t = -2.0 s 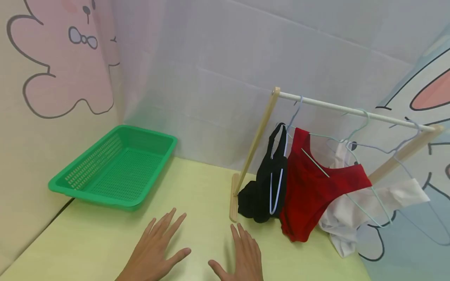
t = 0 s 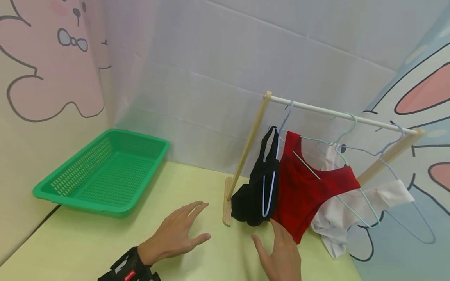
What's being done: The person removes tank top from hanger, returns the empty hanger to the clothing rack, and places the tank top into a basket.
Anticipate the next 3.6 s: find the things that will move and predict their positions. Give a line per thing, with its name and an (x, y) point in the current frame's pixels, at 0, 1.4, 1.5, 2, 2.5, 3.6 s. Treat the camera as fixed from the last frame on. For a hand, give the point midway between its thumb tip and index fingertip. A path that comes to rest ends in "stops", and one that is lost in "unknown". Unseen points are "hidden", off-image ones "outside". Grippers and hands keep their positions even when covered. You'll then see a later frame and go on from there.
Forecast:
left hand: (208, 219) (217, 200) (219, 199) (222, 189) (223, 177) (211, 153)
right hand: (262, 229) (280, 201) (281, 199) (281, 192) (287, 178) (288, 152)

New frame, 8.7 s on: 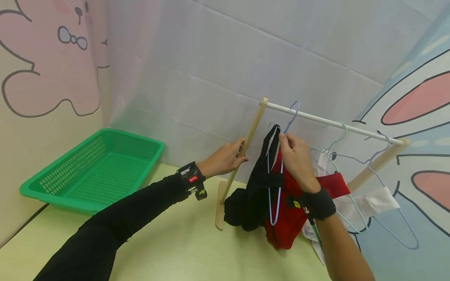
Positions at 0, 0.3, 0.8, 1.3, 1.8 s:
black tank top: (255, 197) (257, 196) (258, 199) (260, 201) (261, 204)
light blue wire hanger: (278, 170) (281, 170) (285, 173) (289, 176) (291, 178)
right hand: (283, 143) (285, 142) (287, 149) (288, 151) (291, 153)

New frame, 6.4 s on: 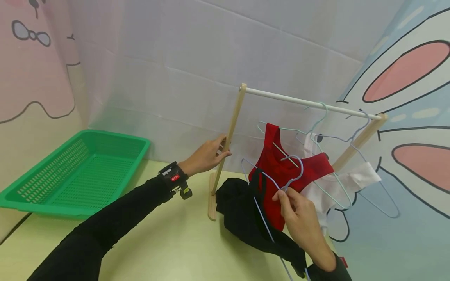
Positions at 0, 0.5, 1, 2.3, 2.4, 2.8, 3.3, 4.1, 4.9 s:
left hand: (230, 150) (227, 146) (245, 166) (255, 181) (254, 180) (252, 177) (249, 175) (244, 171) (241, 166)

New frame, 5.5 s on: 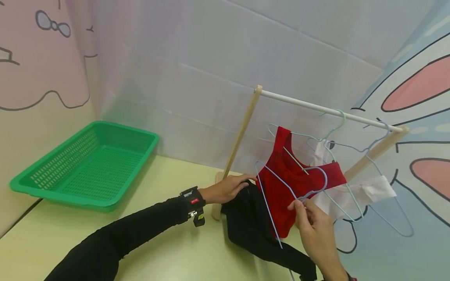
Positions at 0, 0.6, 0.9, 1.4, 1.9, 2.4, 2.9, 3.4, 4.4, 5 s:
light blue wire hanger: (285, 217) (281, 213) (280, 214) (279, 214) (279, 214) (278, 213) (278, 213) (278, 212) (279, 208) (279, 208)
left hand: (252, 182) (253, 200) (255, 211) (256, 232) (259, 239) (258, 237) (256, 245) (253, 254) (248, 267) (245, 273)
right hand: (291, 204) (284, 199) (283, 199) (282, 199) (281, 198) (281, 198) (281, 197) (282, 196) stops

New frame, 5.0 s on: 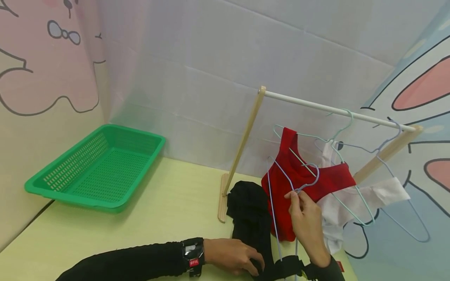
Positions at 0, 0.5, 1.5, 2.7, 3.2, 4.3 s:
left hand: (251, 276) outside (249, 270) (260, 227) (259, 230) (256, 235)

